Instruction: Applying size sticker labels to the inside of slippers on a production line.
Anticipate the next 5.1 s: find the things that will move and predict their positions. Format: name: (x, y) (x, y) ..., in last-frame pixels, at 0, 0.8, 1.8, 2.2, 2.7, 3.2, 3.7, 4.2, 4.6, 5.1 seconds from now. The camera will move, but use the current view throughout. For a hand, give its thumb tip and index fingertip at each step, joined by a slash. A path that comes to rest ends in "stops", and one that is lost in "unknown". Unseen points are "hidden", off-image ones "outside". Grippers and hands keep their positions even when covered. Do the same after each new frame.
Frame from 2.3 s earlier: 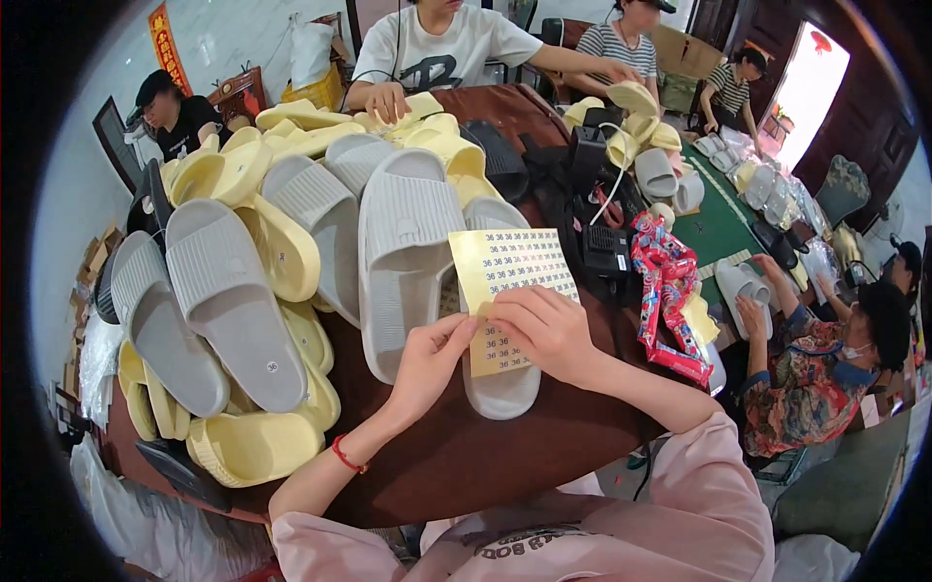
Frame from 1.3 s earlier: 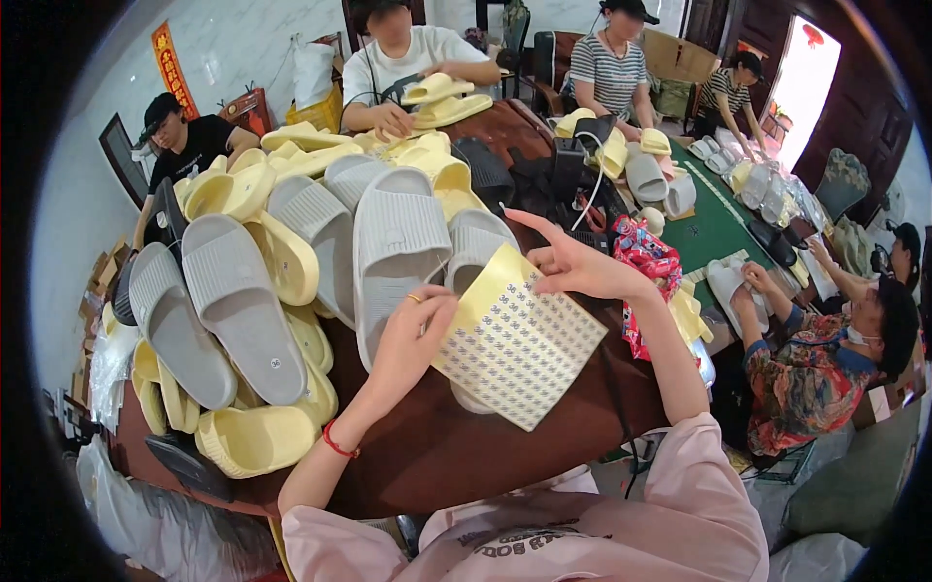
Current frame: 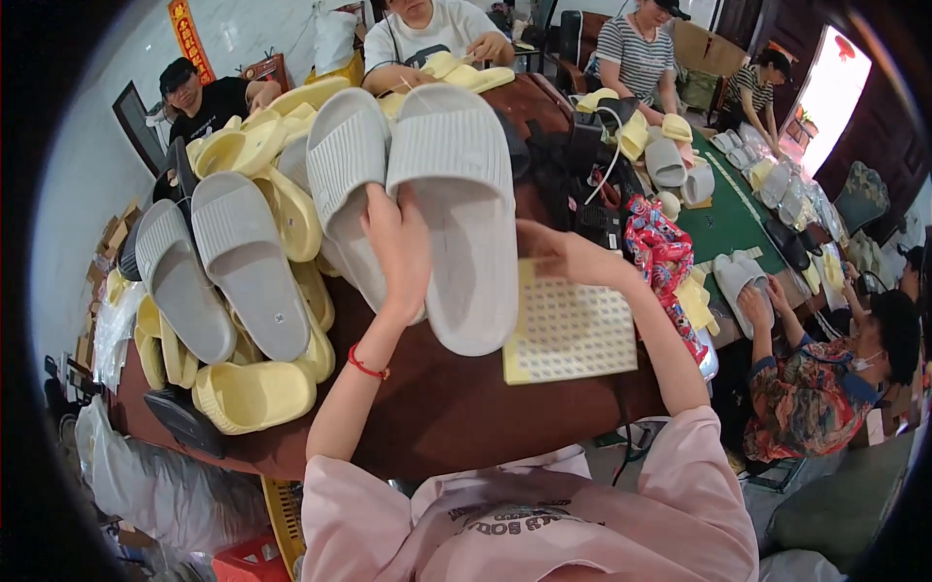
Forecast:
yellow sheet of size 36 stickers: (571, 326) (525, 331) stops
pair of grey slippers: (415, 211) (443, 251) (437, 254) (431, 237) (431, 237) (431, 237) (431, 237) (431, 237) (445, 240) (330, 131)
left hand: (410, 198)/(402, 195) (460, 285)/(443, 251) (500, 359)/(515, 337) (501, 363)/(516, 334) (505, 362)/(518, 332) (506, 362)/(516, 333) (505, 362)/(516, 331) (506, 356)/(516, 318) (469, 258)/(465, 225) (286, 141)/(270, 117)
right hand: (538, 273)/(511, 219) (518, 256)/(520, 252) (511, 296)/(517, 297) (509, 286)/(507, 288) (543, 481)/(544, 516) outside outside unknown

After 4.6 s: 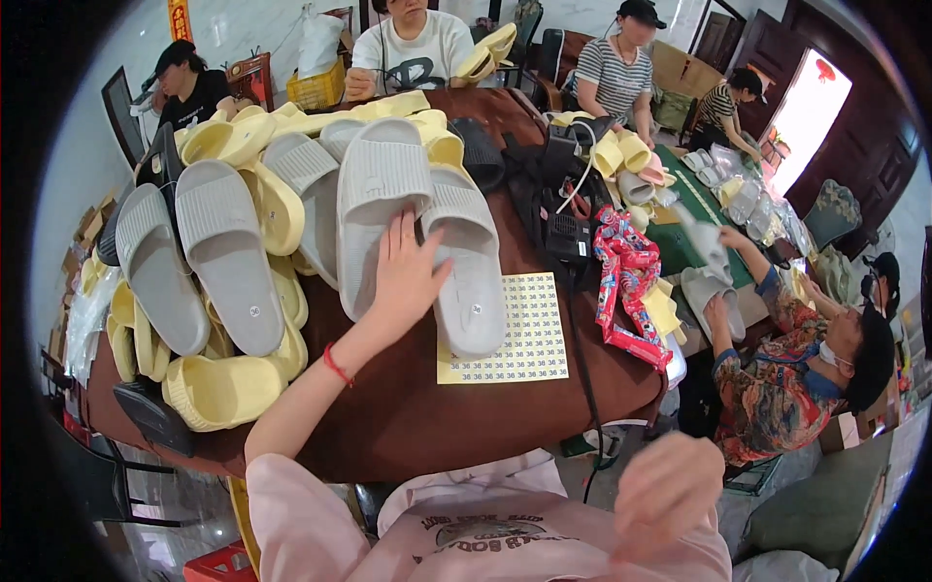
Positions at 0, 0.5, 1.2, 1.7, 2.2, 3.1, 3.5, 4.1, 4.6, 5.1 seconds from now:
yellow sheet of size 36 stickers: (508, 330) (508, 330) (508, 330) (508, 330) (508, 330) (508, 330) (508, 330) (505, 335) (614, 184) (449, 297)
pair of grey slippers: (422, 240) (320, 128) (157, 147) (172, 151) (174, 166) stops
pair of yellow slippers: hidden hidden hidden (736, 238) (451, 270) (417, 250) (404, 259) (435, 245) (448, 254) (414, 237)
left hand: (444, 261)/(441, 228) (277, 132)/(263, 108) (153, 134)/(151, 117) (199, 140)/(191, 108) (383, 265)/(356, 202) (348, 265)/(337, 219) (435, 344)/(446, 319) (425, 339)/(428, 320) (424, 335)/(435, 314) (348, 260)/(395, 266)
right hand: (659, 542)/(636, 553) (718, 312)/(715, 303) (665, 315)/(655, 309) (754, 249)/(751, 216) (419, 263)/(398, 225) (497, 224)/(500, 190) (498, 257)/(491, 246) (509, 283)/(505, 270) (632, 178)/(631, 163) (500, 248)/(488, 224)

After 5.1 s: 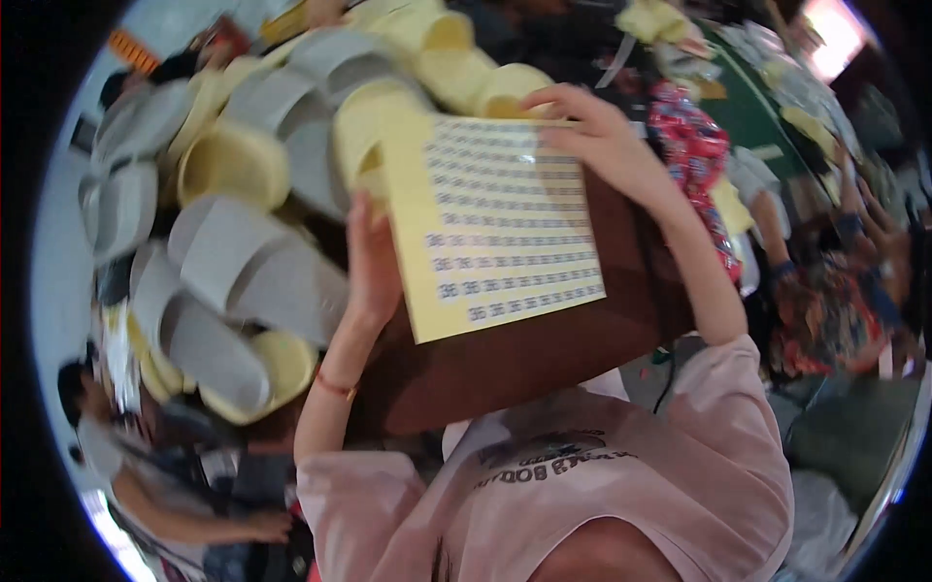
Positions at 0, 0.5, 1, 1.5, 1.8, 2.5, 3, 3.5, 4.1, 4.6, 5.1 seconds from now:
yellow sheet of size 36 stickers: (495, 226) (505, 221) (539, 246) (535, 262) (531, 261) (537, 264) (582, 344) (588, 351) stops
pair of yellow slippers: (437, 124) (437, 124) (437, 124) (437, 124) (437, 124) (437, 124) (455, 174) (445, 172) stops
small round size sticker: hidden hidden (485, 216) (486, 226) (477, 223) (522, 120) (548, 65) (524, 164) (516, 200) stops
left hand: (350, 193)/(414, 180) (441, 217)/(462, 213) (492, 253)/(501, 240) (480, 254)/(481, 245) (479, 240)/(483, 244) (483, 244)/(486, 248) (540, 322)/(537, 285) (546, 320)/(523, 284) (547, 320)/(540, 254) stops
right hand: (546, 137)/(526, 109) (545, 143)/(527, 116) (502, 220)/(485, 198) (498, 227)/(495, 210) (494, 229)/(487, 212) (504, 216)/(503, 203) (552, 136)/(553, 72) (529, 145)/(528, 142) (518, 173)/(524, 184) (520, 200)/(518, 185) (519, 196)/(504, 168)

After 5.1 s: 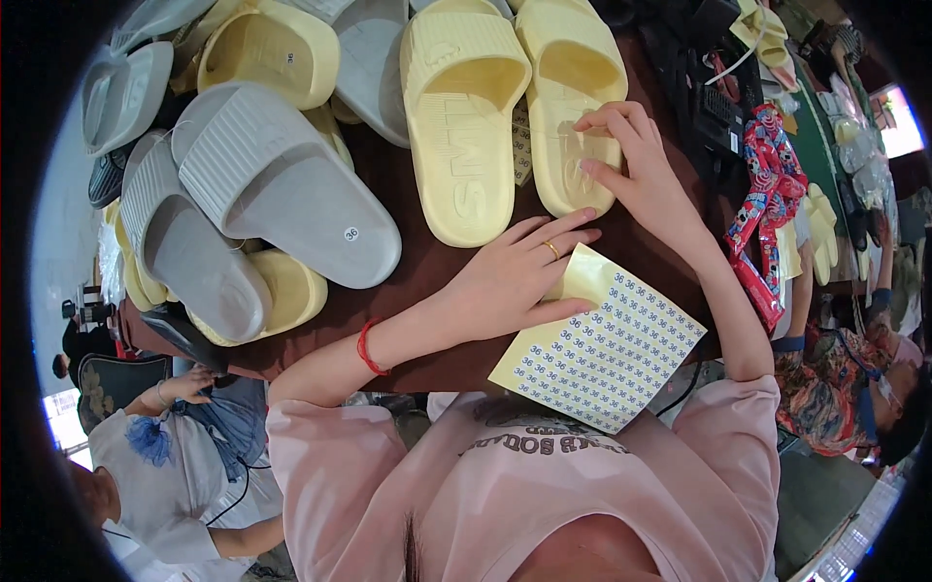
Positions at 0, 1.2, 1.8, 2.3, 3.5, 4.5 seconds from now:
yellow sheet of size 36 stickers: (600, 339) (620, 321) (602, 279) (623, 198) (627, 213) (627, 213)
pair of yellow slippers: (518, 113) (520, 99) outside hidden (155, 61) (162, 88)
pair of grey slippers: hidden hidden (810, 253) (810, 253) (789, 215) (652, 170)
small round size sticker: (584, 167) (588, 167) (526, 70) hidden (195, 76) (197, 116)
left hand: (585, 310)/(593, 239) (519, 185)/(531, 142) (446, 3)/outside unknown
right hand: (590, 165)/(584, 130) (628, 265)/(632, 250) (616, 220)/(609, 204) (635, 113)/(636, 87) (781, 238)/(782, 230) (618, 215)/(629, 103)

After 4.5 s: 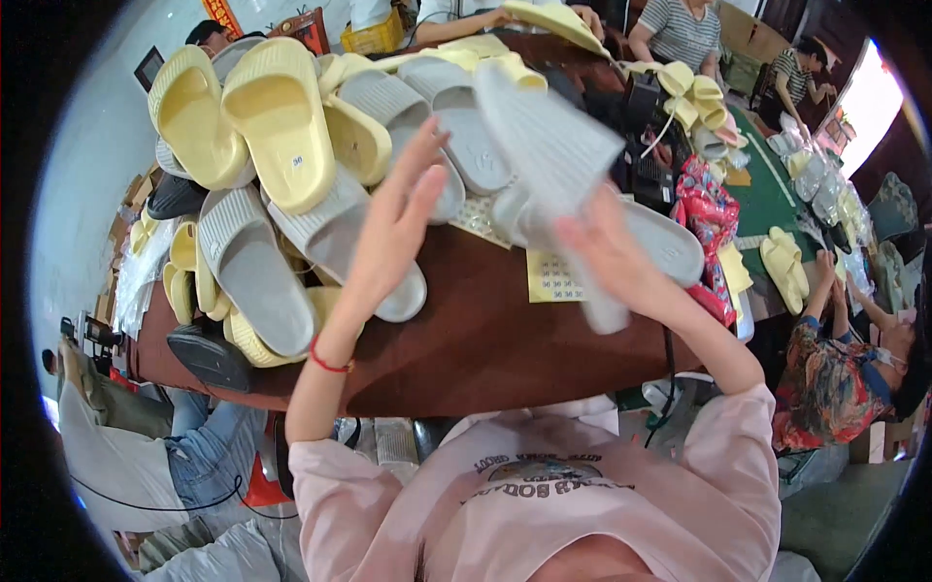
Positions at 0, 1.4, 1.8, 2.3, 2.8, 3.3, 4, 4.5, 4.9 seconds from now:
pair of grey slippers: (580, 204) (487, 192) (490, 205) stops
left hand: (443, 175)/(428, 124) (472, 181)/(476, 132) (553, 328)/(572, 303) (544, 328)/(568, 304) (546, 326)/(566, 305) (542, 323)/(555, 306) (543, 322)/(555, 305) (544, 322)/(556, 301) (544, 314)/(561, 286)
right hand: (562, 230)/(565, 171) (568, 169)/(572, 135) (570, 240)/(570, 227) (569, 256)/(573, 244) (574, 251)/(576, 237) (560, 258)/(566, 248) (565, 261)/(567, 251) (566, 248)/(571, 241) (563, 247)/(568, 240)

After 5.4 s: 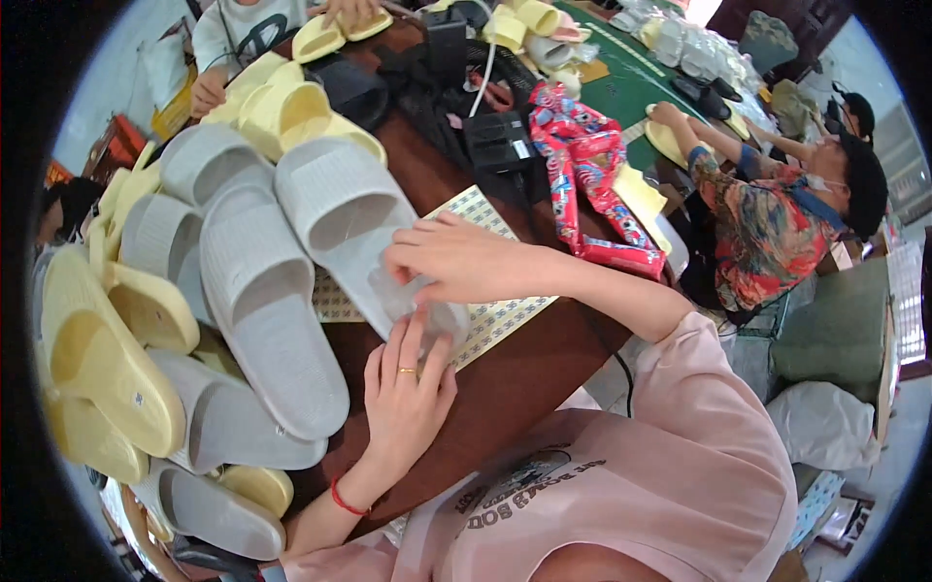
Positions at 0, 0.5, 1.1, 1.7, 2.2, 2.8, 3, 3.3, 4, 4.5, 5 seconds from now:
right hand: (423, 297)/(410, 274) (422, 302)/(408, 282) (418, 303)/(404, 283) (421, 308)/(403, 290) (417, 307)/(403, 289) (415, 304)/(400, 290) (402, 276)/(398, 265) (417, 279)/(406, 262) (433, 284)/(413, 264) (431, 279)/(398, 258) (413, 277)/(411, 268)

